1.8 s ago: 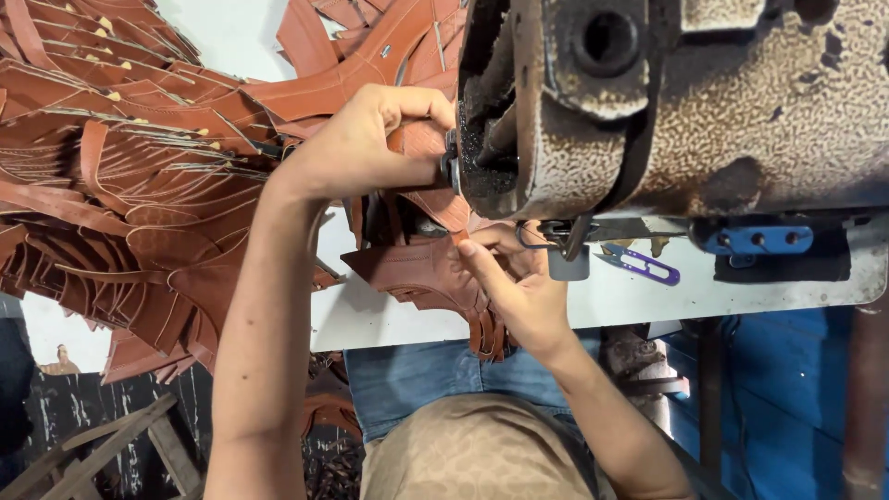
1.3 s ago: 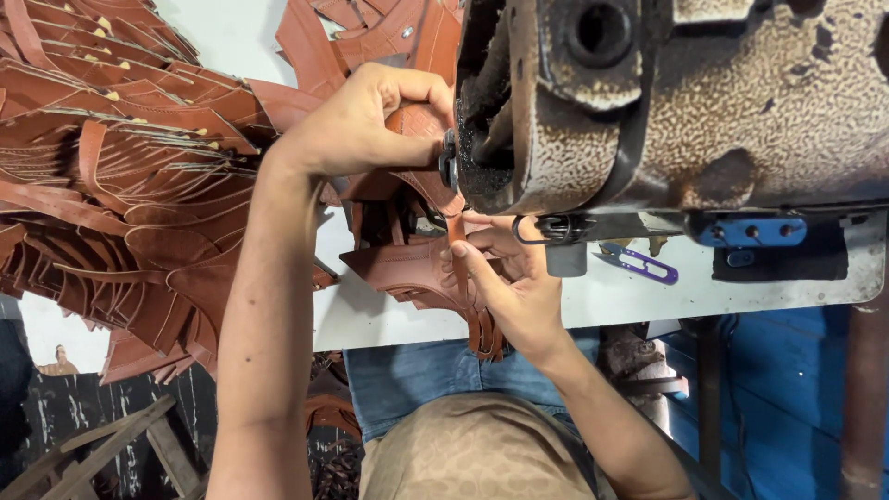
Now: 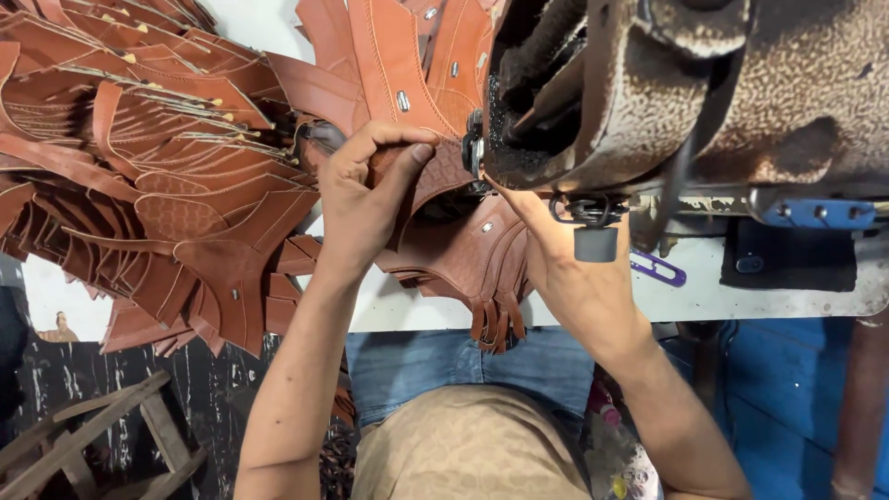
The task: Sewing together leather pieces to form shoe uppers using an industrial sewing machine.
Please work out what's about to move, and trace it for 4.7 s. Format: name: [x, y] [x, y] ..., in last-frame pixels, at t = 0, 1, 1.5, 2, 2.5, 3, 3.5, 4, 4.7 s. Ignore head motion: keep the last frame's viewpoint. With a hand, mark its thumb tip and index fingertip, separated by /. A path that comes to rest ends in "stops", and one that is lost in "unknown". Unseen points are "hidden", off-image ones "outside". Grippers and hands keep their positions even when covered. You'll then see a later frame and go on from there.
brown leather sandal upper: [431, 160] [465, 209] [479, 197] [462, 166] [458, 180] [467, 178] [469, 175] [476, 145] [467, 148]
left hand: [423, 152]/[427, 140] [450, 195]/[439, 145] [461, 162]/[463, 136] [444, 145]/[451, 130] [446, 192]/[453, 155] [466, 217]/[453, 170] [473, 216]/[452, 166] [463, 167]/[469, 127] [446, 146]/[461, 120]
right hand: [544, 218]/[498, 174] [505, 249]/[504, 210] [483, 242]/[515, 177] [585, 174]/[524, 184] [512, 205]/[538, 181] [503, 226]/[514, 188] [505, 221]/[514, 187] [496, 217]/[510, 179] [540, 212]/[537, 196]

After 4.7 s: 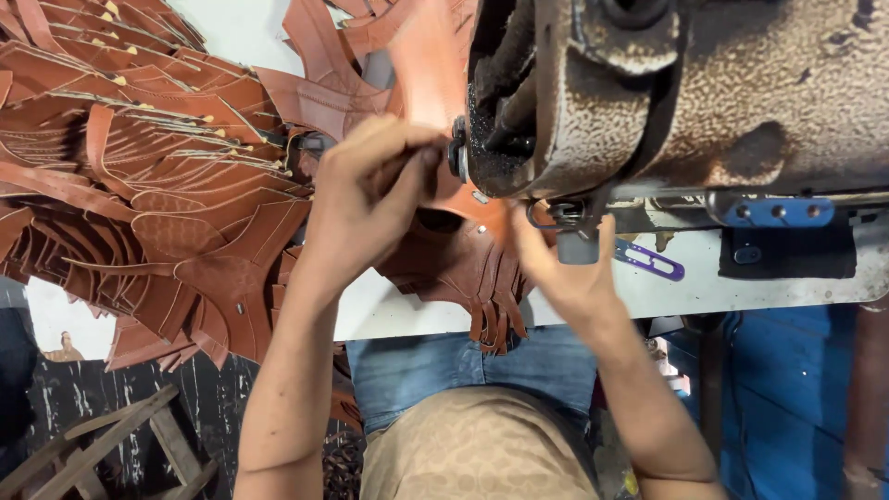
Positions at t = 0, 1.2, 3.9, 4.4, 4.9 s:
brown leather sandal upper: [447, 156] [422, 143] [397, 184] [390, 186] [389, 187]
left hand: [423, 155]/[437, 129] [431, 192]/[441, 173] [393, 257]/[344, 216] [384, 259]/[339, 219] [381, 259]/[337, 219]

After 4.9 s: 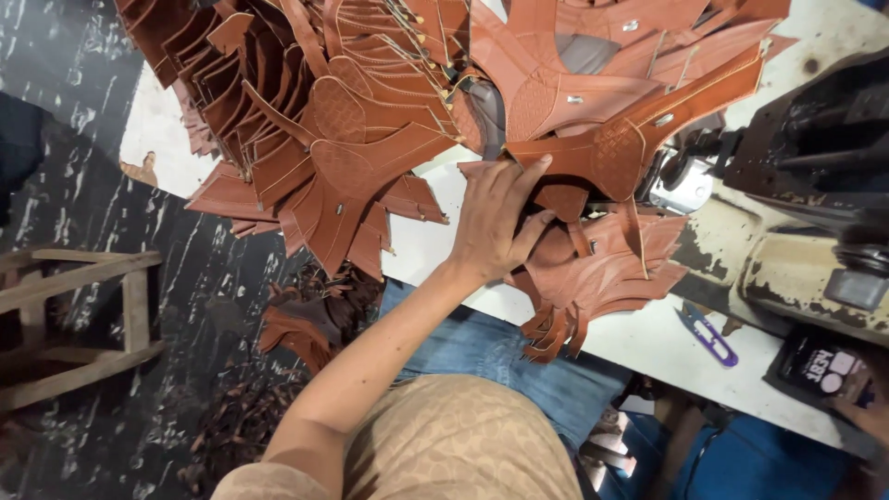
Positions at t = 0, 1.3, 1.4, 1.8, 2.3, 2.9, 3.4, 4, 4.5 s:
brown leather sandal upper: [611, 153] [619, 158] [619, 159] [616, 158] [615, 156] [613, 151] [624, 155] stops
left hand: [550, 215]/[540, 159] [556, 210]/[548, 159] [557, 210]/[548, 159] [555, 209]/[547, 159] [554, 208]/[545, 156] [552, 209]/[545, 155] [562, 209]/[556, 158] stops

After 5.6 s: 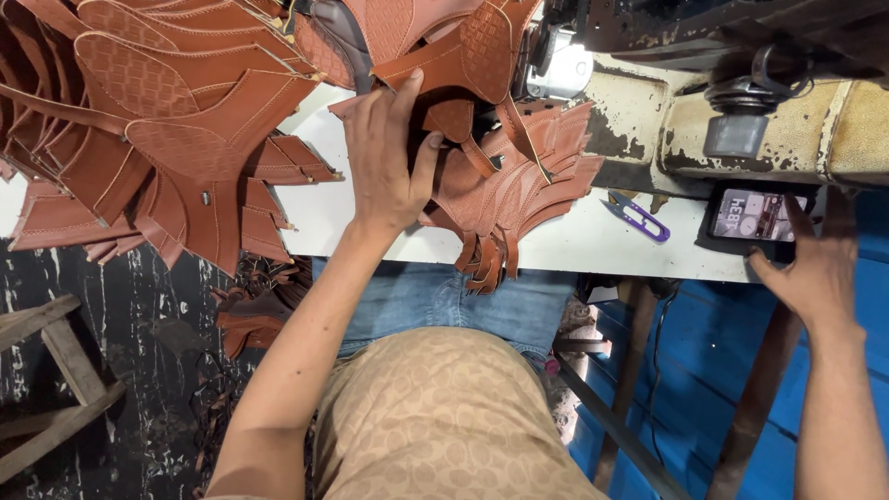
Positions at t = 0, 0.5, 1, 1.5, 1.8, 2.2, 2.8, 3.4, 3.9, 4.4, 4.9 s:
brown leather sandal upper: [481, 53] [480, 53] [472, 45] [473, 43] [493, 43] [505, 39] outside outside outside outside outside
dark blue smartphone: [758, 217] [757, 217] [764, 213] [766, 213] [768, 214] [744, 212] [775, 220] [809, 219] stops
left hand: [438, 133]/[414, 75] [439, 134]/[413, 77] [435, 130]/[408, 71] [436, 130]/[405, 70] [450, 134]/[417, 69] [454, 61]/[441, 22] outside outside [383, 24]/[391, 10] [531, 90]/outside [439, 33]/outside
right hand: [751, 257]/[790, 202] [754, 257]/[792, 197] [762, 241]/[784, 188] [763, 238]/[781, 187] [764, 242]/[784, 188] [759, 235]/[770, 195] [798, 216]/[821, 189] [844, 221]/[852, 209] unknown

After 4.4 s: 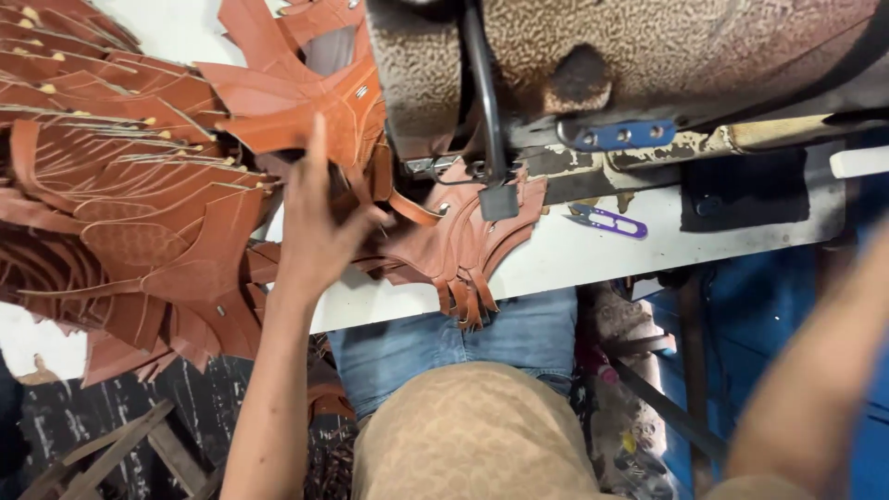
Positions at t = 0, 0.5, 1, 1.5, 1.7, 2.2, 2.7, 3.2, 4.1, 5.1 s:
brown leather sandal upper: [331, 114] [331, 92] [299, 109] [299, 109] [299, 109] hidden hidden hidden hidden hidden
brown leather sandal upper: [438, 240] [438, 240] [426, 247] [379, 221] [385, 142] [379, 138] [370, 131] [360, 152] [377, 185] [402, 182]
left hand: [368, 194]/[310, 116] [302, 162]/[284, 95] [412, 260]/[368, 226] [351, 230]/[319, 192] [336, 133]/[318, 56] [342, 110]/[348, 103] [345, 105]/[351, 97] [322, 130]/[332, 119] [332, 187]/[334, 169] [325, 150]/[330, 129]
right hand: [848, 186]/[884, 166] [782, 179]/[811, 163] [788, 188]/[808, 182] [424, 230]/[445, 171] [406, 196]/[401, 201] [388, 206]/[379, 202] [389, 205]/[387, 182] [452, 197]/[429, 174] [434, 185]/[393, 155] [387, 218]/[400, 154]

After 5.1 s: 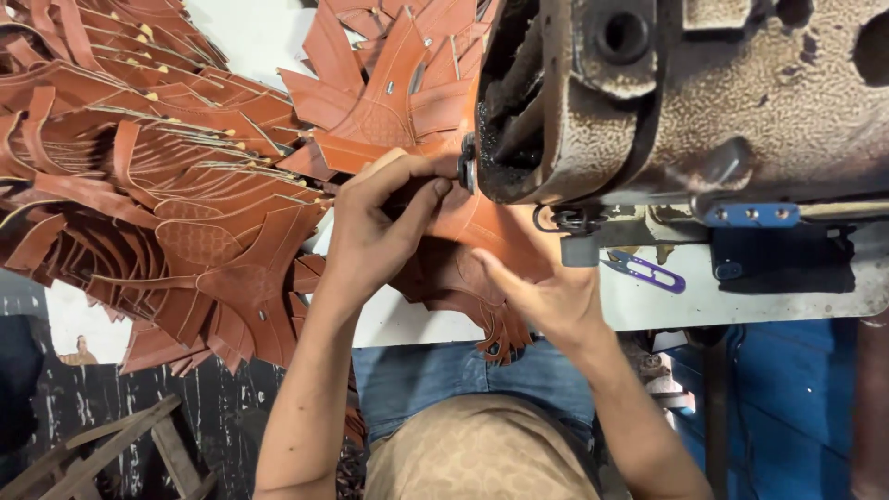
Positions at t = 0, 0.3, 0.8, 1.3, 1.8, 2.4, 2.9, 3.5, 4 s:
brown leather sandal upper: [469, 211] [454, 183] [449, 197] [454, 189] [458, 186] [460, 164] [458, 164] [439, 181] [432, 175]
left hand: [440, 185]/[448, 166] [433, 174]/[441, 157] [445, 218]/[446, 184] [452, 221]/[442, 183] [459, 221]/[440, 177] [444, 182]/[441, 151] [445, 153]/[451, 128] [426, 193]/[442, 163] [436, 209]/[444, 180]
right hand: [482, 252]/[510, 196] [501, 239]/[507, 207] [522, 215]/[529, 214] [489, 238]/[496, 202] [495, 233]/[503, 205] [488, 229]/[492, 210] [498, 230]/[500, 219] [577, 206]/[565, 197] [515, 244]/[490, 200]

